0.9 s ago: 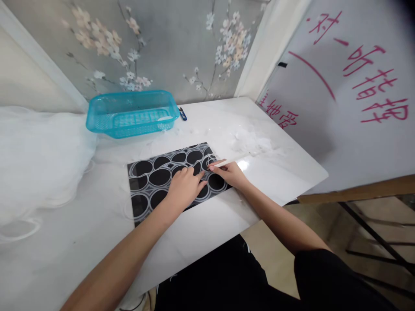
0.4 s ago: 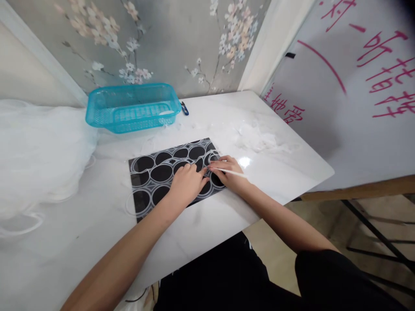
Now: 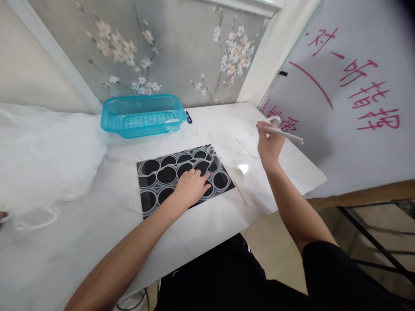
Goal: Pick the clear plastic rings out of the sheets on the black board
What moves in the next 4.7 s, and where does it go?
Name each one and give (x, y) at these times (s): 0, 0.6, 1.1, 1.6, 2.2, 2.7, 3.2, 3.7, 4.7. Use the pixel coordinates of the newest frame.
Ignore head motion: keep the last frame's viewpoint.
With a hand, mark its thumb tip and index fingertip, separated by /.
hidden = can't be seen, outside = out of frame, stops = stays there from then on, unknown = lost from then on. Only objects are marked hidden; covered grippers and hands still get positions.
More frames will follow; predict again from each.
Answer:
slim white picking tool: (281, 133) (227, 153) (230, 125) (197, 166) (165, 171) (165, 173) (165, 176) (170, 202) (185, 173)
clear plastic ring sheet: (182, 177) (184, 181) (180, 170) (173, 175) (179, 172) stops
left hand: (211, 185)/(211, 174) (144, 190)/(150, 183) (141, 175)/(131, 163) (152, 207)/(152, 199) (156, 215)/(150, 200) (158, 215)/(149, 201) (157, 214)/(150, 203) (150, 210)/(150, 207) (167, 208)/(165, 195)
right hand: (258, 127)/(252, 126) (228, 147)/(223, 146) (209, 123)/(208, 122) (203, 153)/(200, 153) (146, 193)/(147, 191) (146, 196)/(146, 194) (147, 197)/(146, 194) (150, 198)/(144, 195) (164, 189)/(163, 188)

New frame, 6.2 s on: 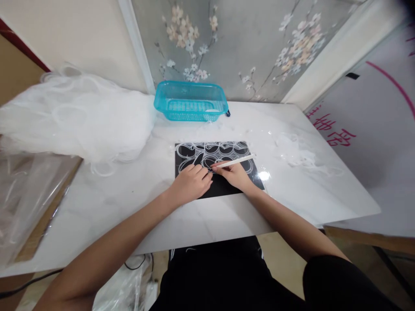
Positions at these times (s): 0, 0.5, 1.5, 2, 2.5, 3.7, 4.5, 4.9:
slim white picking tool: (234, 162) (231, 182) (277, 164) (252, 162) (244, 181) (266, 168) (251, 182) (313, 147)
left hand: (211, 182)/(207, 179) (209, 180)/(207, 178) (224, 181)/(222, 171) (224, 181)/(222, 173) (223, 181)/(222, 174) (236, 181)/(234, 173) (234, 180)/(235, 175) (225, 169)/(226, 162)
right hand: (214, 169)/(211, 167) (215, 177)/(207, 175) (250, 152)/(246, 148) (230, 167)/(227, 165) (229, 174)/(222, 171) (243, 169)/(240, 167) (244, 169)/(238, 162) (290, 135)/(285, 132)

